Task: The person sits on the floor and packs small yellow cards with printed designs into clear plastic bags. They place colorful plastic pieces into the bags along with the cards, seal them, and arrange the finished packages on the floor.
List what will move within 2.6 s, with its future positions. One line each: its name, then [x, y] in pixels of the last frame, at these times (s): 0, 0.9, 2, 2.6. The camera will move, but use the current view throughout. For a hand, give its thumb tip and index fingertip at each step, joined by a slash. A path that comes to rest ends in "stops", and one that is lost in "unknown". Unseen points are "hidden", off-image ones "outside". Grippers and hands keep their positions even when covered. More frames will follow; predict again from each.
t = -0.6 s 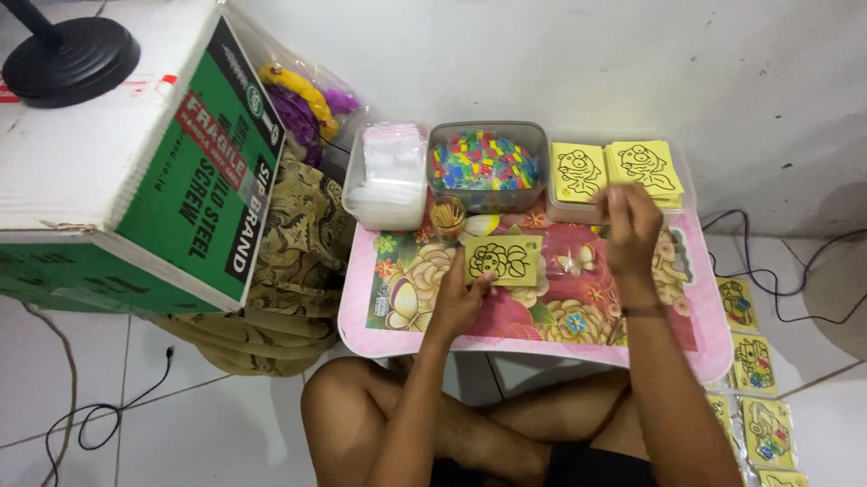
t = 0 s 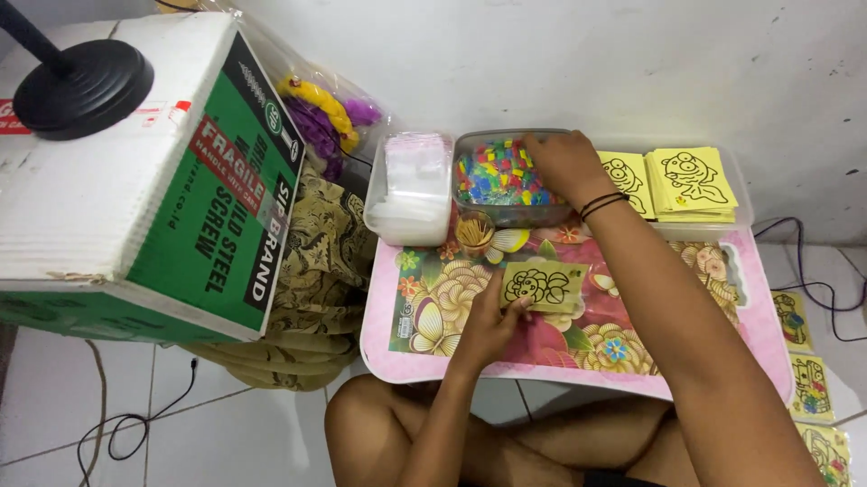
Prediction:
yellow printed card in a clear plastic bag: [545, 287] [525, 277] [541, 284] [550, 311]
small bunch of colorful plastic pieces: hidden [648, 273] [585, 277] [547, 309]
left hand: [526, 300]/[516, 259] [516, 292]/[506, 265] [531, 299]/[522, 276] [542, 322]/[530, 314]
right hand: [546, 159]/[530, 140] [643, 275]/[649, 252] [579, 284]/[598, 259] [562, 316]/[568, 308]

